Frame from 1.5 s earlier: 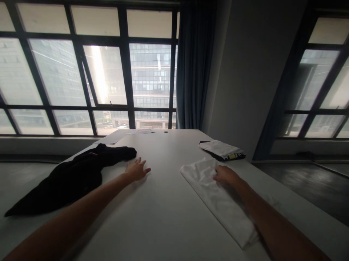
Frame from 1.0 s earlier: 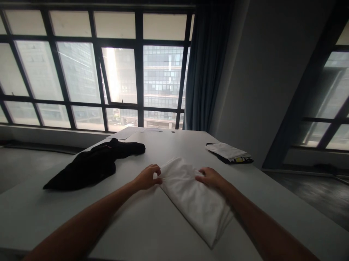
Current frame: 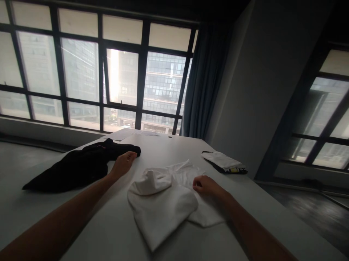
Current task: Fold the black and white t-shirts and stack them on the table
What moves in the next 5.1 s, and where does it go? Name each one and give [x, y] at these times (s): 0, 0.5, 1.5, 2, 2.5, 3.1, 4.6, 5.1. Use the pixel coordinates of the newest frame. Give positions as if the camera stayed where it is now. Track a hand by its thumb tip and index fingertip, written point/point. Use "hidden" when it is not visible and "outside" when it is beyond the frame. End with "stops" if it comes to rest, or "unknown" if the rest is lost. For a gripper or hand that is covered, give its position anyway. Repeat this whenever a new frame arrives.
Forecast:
white t-shirt: [172, 199] [167, 194] [164, 187] [102, 133] [98, 145] [92, 159] [74, 163] [74, 163]
white t-shirt: [222, 159] [222, 159] [222, 159] [222, 159] [222, 158] [207, 162] [145, 167] [147, 149]
left hand: [139, 158]/[141, 159] [131, 165]/[136, 163] [131, 162]/[132, 161] [93, 142]/[98, 143] unknown
right hand: [196, 189]/[194, 188] [203, 171]/[202, 173] [195, 170]/[193, 168] [161, 145]/[162, 140] [223, 170]/[223, 170] [205, 175]/[206, 173] [162, 166]/[162, 168] [197, 141]/[197, 139]

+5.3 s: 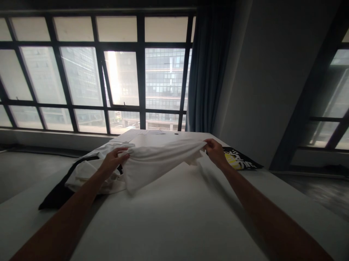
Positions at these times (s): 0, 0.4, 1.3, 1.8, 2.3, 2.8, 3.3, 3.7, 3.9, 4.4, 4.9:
white t-shirt: [161, 159] [167, 150] [105, 167] [108, 161] [110, 170] stops
black t-shirt with yellow and white print: [237, 159] [237, 159] [230, 158] [230, 151] [191, 197] [195, 204] [198, 188] [189, 200] [185, 214] [174, 212] [145, 156]
left hand: [130, 156]/[128, 148] [112, 146]/[109, 142] [135, 173]/[134, 169] [137, 160]/[135, 160] [177, 182]/[178, 179] [175, 182]/[171, 183] [149, 164]/[151, 164] [166, 194]/[169, 176] [165, 200]/[174, 183] [158, 195]/[164, 173] [123, 144]/[130, 137]
right hand: [204, 143]/[203, 142] [190, 138]/[190, 139] [220, 164]/[222, 160] [244, 139]/[239, 139] [183, 184]/[180, 177] [190, 178]/[186, 168] [212, 174]/[207, 168] [204, 186]/[187, 173] [207, 209]/[188, 194] [200, 199]/[199, 191] [197, 142]/[199, 144]

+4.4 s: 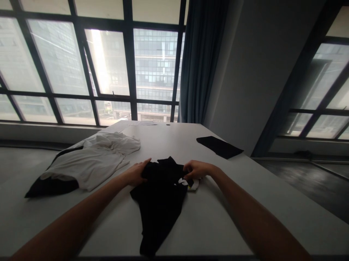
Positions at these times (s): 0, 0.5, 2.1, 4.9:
black t-shirt with yellow and white print: [161, 194] [133, 146] [99, 148] [99, 148]
black Nike t-shirt: [219, 146] [219, 146] [190, 160] [185, 171]
left hand: [146, 181]/[152, 161] [108, 133]/[115, 126] [144, 153]/[140, 146] [169, 179]/[172, 164]
right hand: [185, 182]/[185, 176] [184, 131]/[187, 132] [199, 154]/[200, 158] [201, 149]/[198, 148]

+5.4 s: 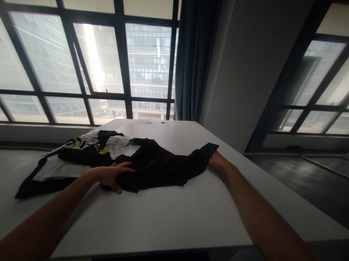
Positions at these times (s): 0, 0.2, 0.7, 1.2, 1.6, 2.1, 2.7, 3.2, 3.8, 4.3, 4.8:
black Nike t-shirt: [161, 165] [156, 163] [172, 150] [171, 164] [172, 164] [163, 180] [163, 173] [164, 169] [169, 176] [169, 164] [159, 160]
left hand: [122, 190]/[135, 170] [124, 168]/[125, 167] [178, 111]/[183, 102] [151, 154]/[149, 149] [127, 178]/[135, 162] [136, 168]/[131, 168] [133, 144]/[132, 143] [139, 147]/[140, 142] [142, 154]/[140, 150] [145, 149]/[145, 145] [131, 153]/[132, 148]
right hand: [199, 158]/[197, 145] [192, 165]/[186, 161] [199, 163]/[201, 167] [191, 167]/[186, 161] [220, 161]/[220, 157] [200, 164]/[202, 158] [201, 168]/[204, 157] [201, 161]/[206, 154] [189, 150]/[191, 144] [191, 145]/[193, 142] [203, 159]/[204, 156]

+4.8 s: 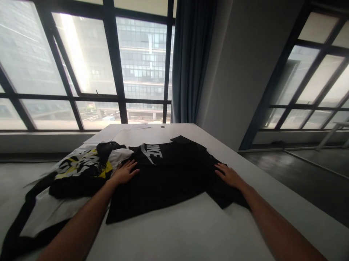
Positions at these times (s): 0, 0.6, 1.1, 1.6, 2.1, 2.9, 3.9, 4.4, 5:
black Nike t-shirt: [169, 174] [176, 174] [179, 175] [184, 175] [183, 175] [181, 179] [181, 187] [173, 183] [178, 180]
left hand: [138, 170]/[137, 162] [137, 172]/[137, 172] [119, 199]/[129, 191] [132, 205]/[133, 205] [132, 181]/[127, 176] unknown
right hand: [216, 171]/[214, 165] [237, 187]/[223, 174] [236, 174]/[231, 174] [247, 185]/[237, 182] [227, 166]/[227, 167] [243, 184]/[236, 178] [208, 159]/[208, 159] [194, 150]/[189, 146] [220, 171]/[216, 167]

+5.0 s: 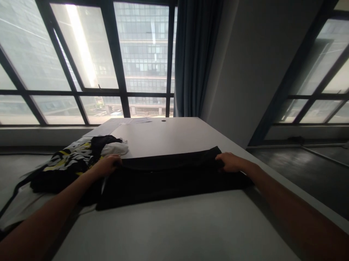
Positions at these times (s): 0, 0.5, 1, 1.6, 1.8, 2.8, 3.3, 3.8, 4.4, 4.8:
black Nike t-shirt: [172, 178] [171, 177] [163, 167] [157, 161] [156, 159] [180, 168] [180, 170] [182, 172] [182, 179] [179, 188]
left hand: [118, 166]/[122, 166] [128, 177]/[128, 170] [129, 180]/[129, 166] [133, 184]/[130, 169] [134, 180]/[135, 171] [162, 202]/[165, 200] [162, 214]/[165, 198] [164, 202]/[166, 202] [150, 212]/[162, 207] [156, 227]/[163, 219]
right hand: [221, 170]/[216, 165] [215, 174]/[215, 165] [192, 156]/[195, 149] [176, 149]/[181, 144] [173, 146]/[177, 142] [203, 176]/[193, 170] [195, 201]/[190, 200] [201, 204]/[201, 203] unknown

